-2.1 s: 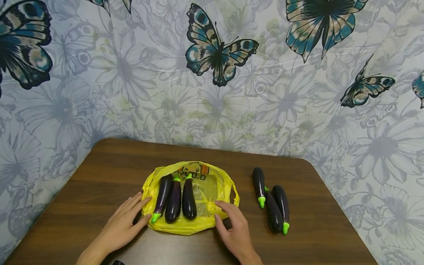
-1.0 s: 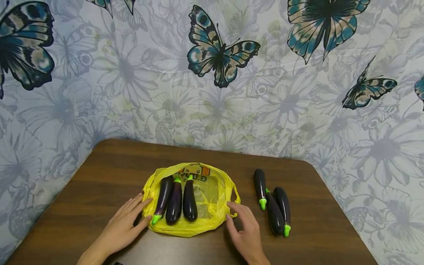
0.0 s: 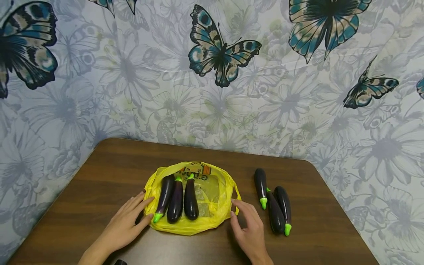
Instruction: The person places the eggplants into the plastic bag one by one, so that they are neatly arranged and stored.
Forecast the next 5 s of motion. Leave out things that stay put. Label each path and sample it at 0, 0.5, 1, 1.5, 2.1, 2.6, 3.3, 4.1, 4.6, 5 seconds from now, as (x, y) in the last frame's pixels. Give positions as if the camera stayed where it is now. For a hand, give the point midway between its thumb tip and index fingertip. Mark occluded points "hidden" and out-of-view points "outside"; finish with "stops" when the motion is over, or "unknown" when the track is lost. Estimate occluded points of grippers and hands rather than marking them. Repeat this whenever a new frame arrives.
dark purple eggplant with green stem: (276, 213) (276, 213) (276, 213) (276, 213) (276, 213) (276, 213) (270, 210) stops
right hand: (232, 209) (239, 206) (249, 203) (257, 201) (267, 200) (272, 202) (271, 205) stops

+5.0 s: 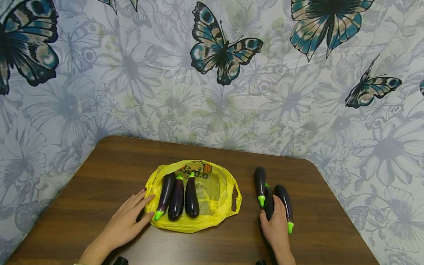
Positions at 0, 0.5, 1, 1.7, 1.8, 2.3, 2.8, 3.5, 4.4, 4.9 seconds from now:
dark purple eggplant with green stem: (270, 205) (269, 202) (269, 200) (266, 197) (265, 197) (262, 197) (258, 197) (255, 197) (251, 200) (248, 200)
right hand: (270, 205) (270, 204) (270, 202) (267, 200) (266, 200) (262, 200) (259, 200) (256, 201) (252, 202) (249, 203)

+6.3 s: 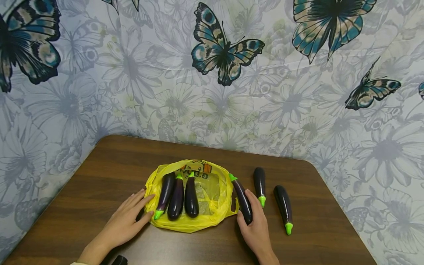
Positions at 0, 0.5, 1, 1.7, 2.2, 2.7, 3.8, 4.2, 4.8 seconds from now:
dark purple eggplant with green stem: (242, 199) (238, 200) (232, 202) (224, 204) (220, 204) (216, 203) (211, 198) (209, 196) (201, 195)
right hand: (242, 203) (238, 203) (231, 205) (222, 208) (216, 207) (211, 208) (208, 207) (209, 205) (204, 206)

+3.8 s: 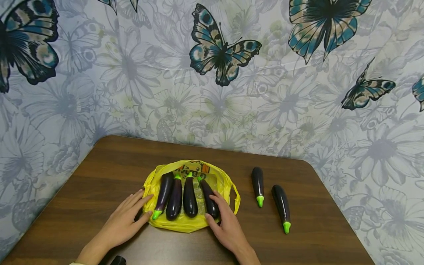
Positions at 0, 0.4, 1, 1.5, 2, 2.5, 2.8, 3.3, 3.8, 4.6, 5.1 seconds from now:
dark purple eggplant with green stem: (209, 198) (207, 196) (200, 194) stops
right hand: (206, 206) (207, 205) (203, 206) (202, 207) (201, 208) (203, 206) (206, 205) (213, 203) (220, 201) (237, 197) (246, 195)

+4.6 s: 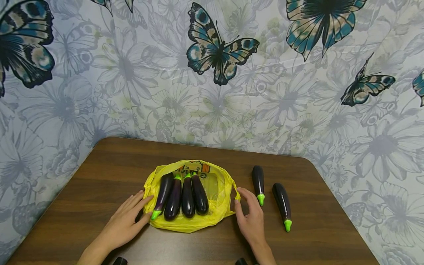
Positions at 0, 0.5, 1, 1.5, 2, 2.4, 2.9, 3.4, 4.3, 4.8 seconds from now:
right hand: (237, 197) (247, 194) (257, 193) (265, 194) (272, 195) (278, 196) (281, 198) (283, 200) stops

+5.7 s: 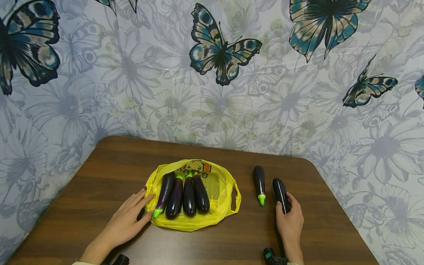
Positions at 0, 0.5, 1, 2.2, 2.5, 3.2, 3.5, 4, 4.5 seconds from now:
dark purple eggplant with green stem: (282, 197) (280, 195) (278, 193) (270, 191) (267, 191) (259, 190) (253, 190) (244, 191) (238, 192)
right hand: (285, 200) (283, 197) (282, 196) (273, 194) (270, 194) (262, 195) (257, 195) (248, 196) (244, 197)

